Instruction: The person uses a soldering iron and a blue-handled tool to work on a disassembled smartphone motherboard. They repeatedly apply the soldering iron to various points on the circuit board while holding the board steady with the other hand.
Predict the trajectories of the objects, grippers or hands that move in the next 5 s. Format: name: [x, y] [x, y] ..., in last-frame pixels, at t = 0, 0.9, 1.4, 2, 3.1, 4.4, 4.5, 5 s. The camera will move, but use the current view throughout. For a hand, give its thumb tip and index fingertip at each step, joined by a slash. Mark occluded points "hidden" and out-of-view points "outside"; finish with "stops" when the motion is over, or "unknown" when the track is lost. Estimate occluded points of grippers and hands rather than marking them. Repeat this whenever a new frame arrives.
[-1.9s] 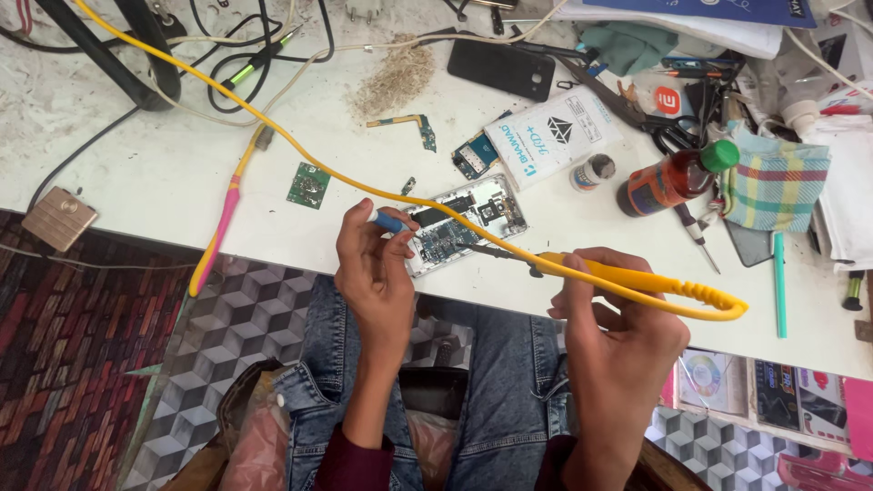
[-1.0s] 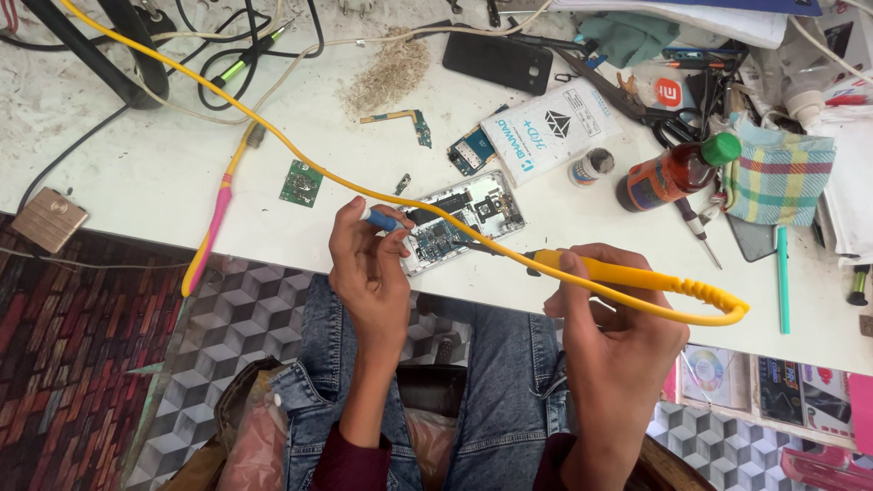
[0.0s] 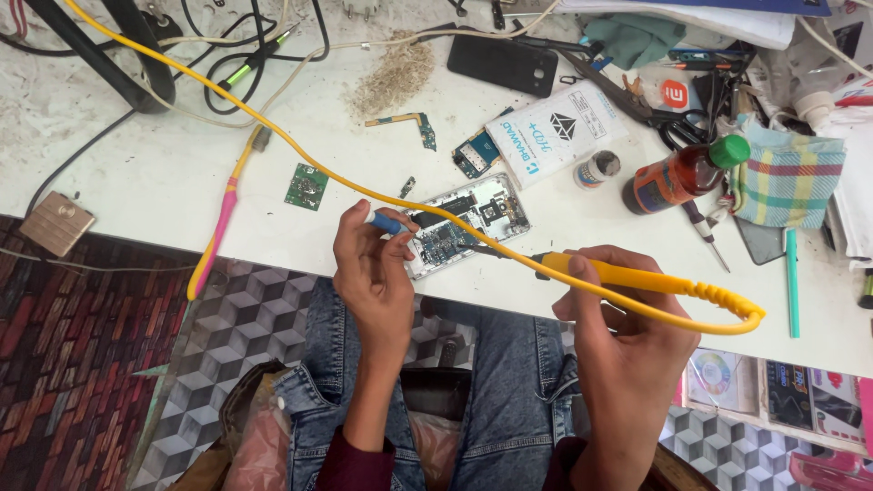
yellow soldering iron: [612, 274] [623, 278] [635, 277] [617, 272] [612, 273] [593, 277] [592, 279] [579, 290]
right hand: [574, 263]/[583, 255] [598, 257]/[599, 251] [615, 256]/[614, 249] [594, 251]/[597, 248] [589, 252]/[593, 250] [575, 255]/[577, 253] [569, 254]/[573, 251] [546, 291]/[554, 270]

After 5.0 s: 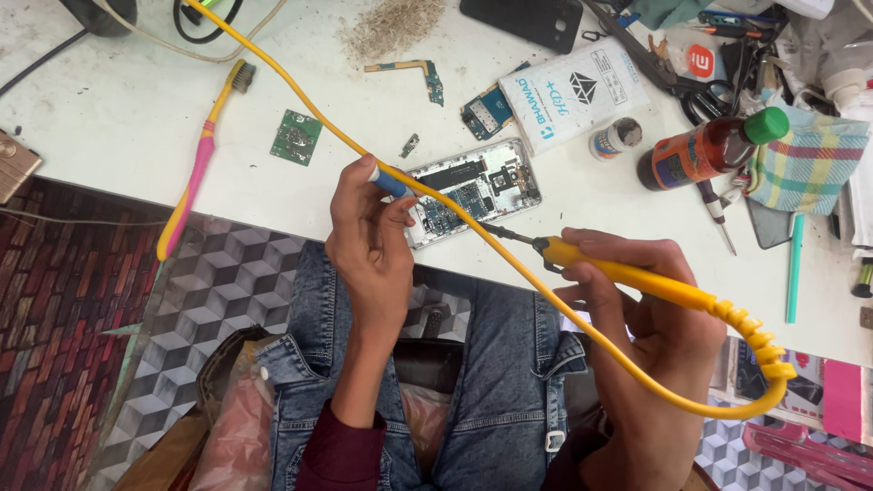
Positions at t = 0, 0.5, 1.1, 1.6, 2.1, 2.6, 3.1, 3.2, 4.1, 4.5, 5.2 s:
yellow soldering iron: [617, 270] [621, 255] [625, 251] [633, 253] stops
right hand: [579, 269]/[590, 246] [590, 246]/[595, 233] [596, 241]/[603, 231] [603, 243]/[610, 234] [605, 243]/[610, 234] [607, 245]/[613, 234] stops

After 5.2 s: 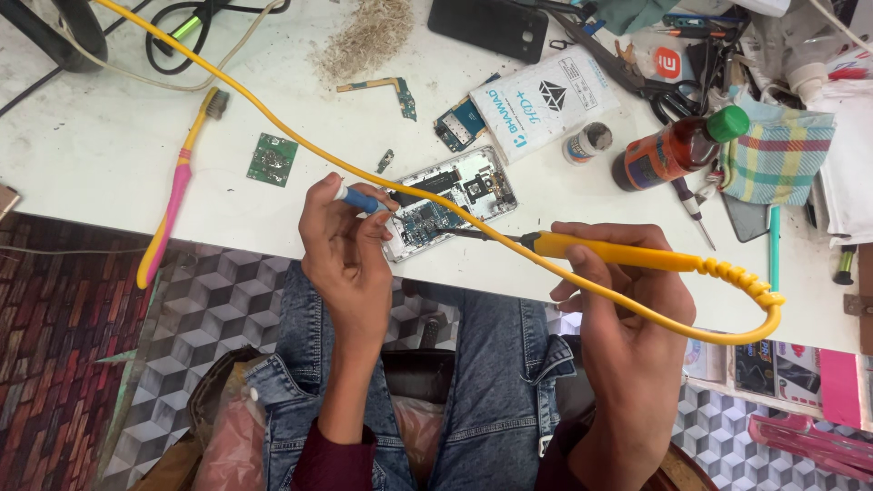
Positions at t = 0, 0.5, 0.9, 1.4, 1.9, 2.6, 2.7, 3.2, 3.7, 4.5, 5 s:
yellow soldering iron: [604, 254] [604, 253] [605, 254] [604, 252] [604, 252] [603, 253] [603, 253] [597, 255] [585, 265] [768, 262] [682, 233]
right hand: [578, 248]/[582, 237] [576, 251]/[580, 237] [578, 251]/[582, 240] [577, 247]/[580, 236] [574, 247]/[582, 236] [572, 247]/[578, 233] [571, 246]/[579, 235] [565, 247]/[574, 235] [546, 260]/[559, 241] [750, 266]/[768, 243] [669, 213]/[686, 207]

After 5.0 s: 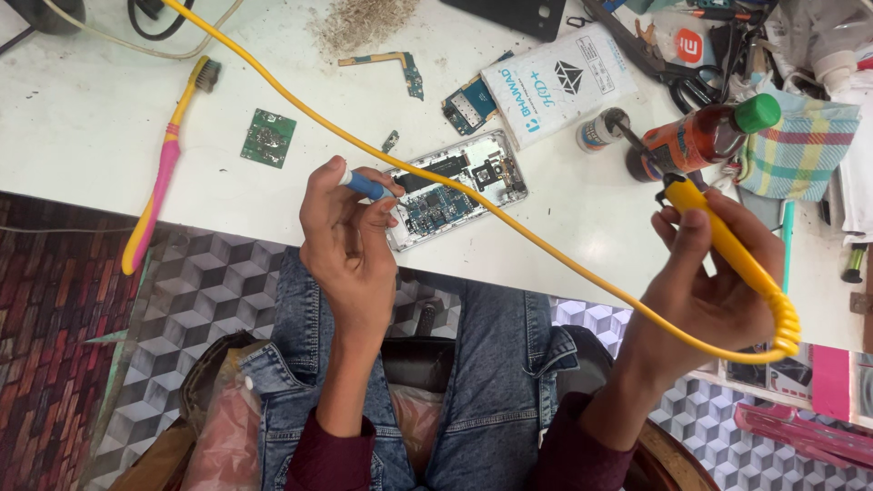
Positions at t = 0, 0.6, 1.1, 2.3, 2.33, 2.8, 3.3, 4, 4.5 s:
yellow soldering iron: [712, 230] [699, 223] [709, 229] [602, 252] [602, 251] [596, 247] [603, 241] [612, 232] [610, 237]
right hand: [699, 209]/[718, 202] [684, 204]/[700, 195] [698, 203]/[717, 197] [589, 220]/[597, 225] [588, 219]/[597, 223] [579, 221]/[588, 220] [586, 210]/[586, 226] [588, 215]/[609, 205] [580, 213]/[635, 219]

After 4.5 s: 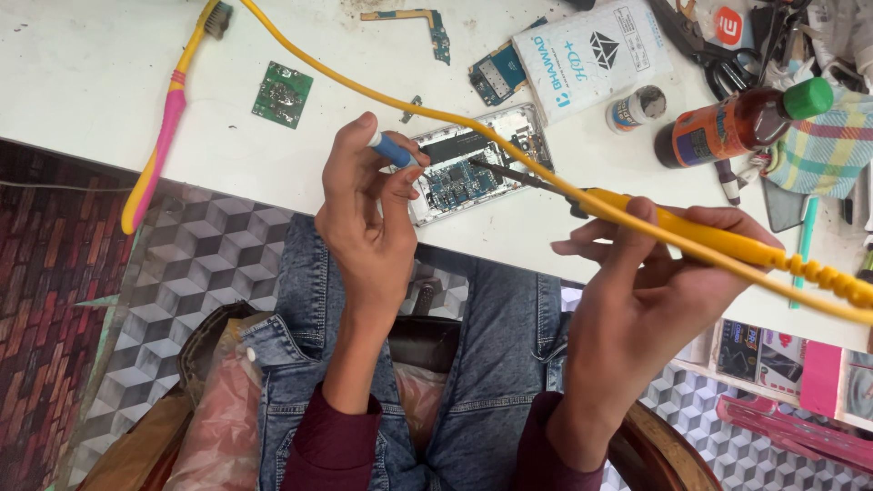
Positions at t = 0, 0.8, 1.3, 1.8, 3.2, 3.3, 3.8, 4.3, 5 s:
yellow soldering iron: [668, 226] [679, 236] [666, 232] [657, 235] [666, 238] [663, 237] [652, 234] stops
right hand: [638, 199]/[698, 209] [656, 210]/[718, 222] [645, 205]/[705, 215] [640, 205]/[697, 219] [650, 212]/[699, 229] [647, 213]/[699, 226] [621, 206]/[697, 219] [621, 211]/[733, 204] [623, 202]/[697, 222]

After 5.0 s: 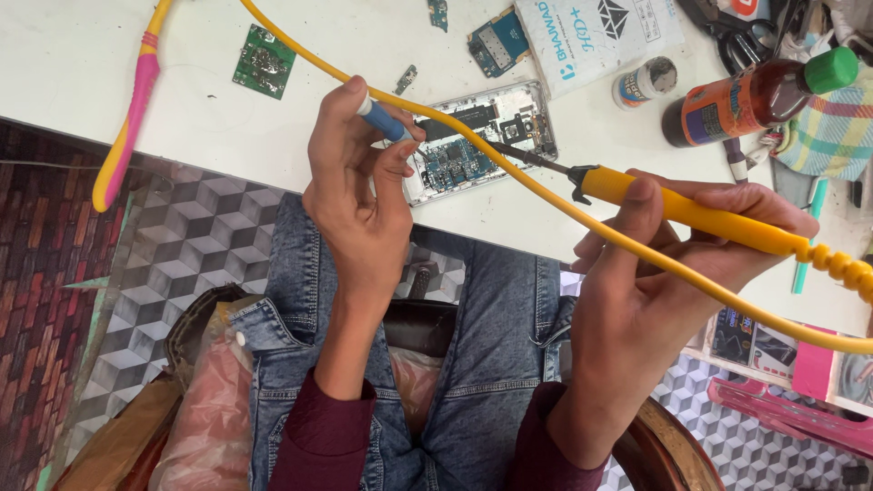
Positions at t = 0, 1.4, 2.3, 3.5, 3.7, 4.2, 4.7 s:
yellow soldering iron: [677, 209] [678, 208] [680, 207] [680, 200] [681, 199] [690, 198] [725, 212]
right hand: [640, 178]/[721, 200] [637, 177]/[732, 193] [640, 177]/[716, 199] [643, 175]/[723, 186] [645, 169]/[728, 180] [656, 176]/[720, 186] [705, 185]/[768, 199]

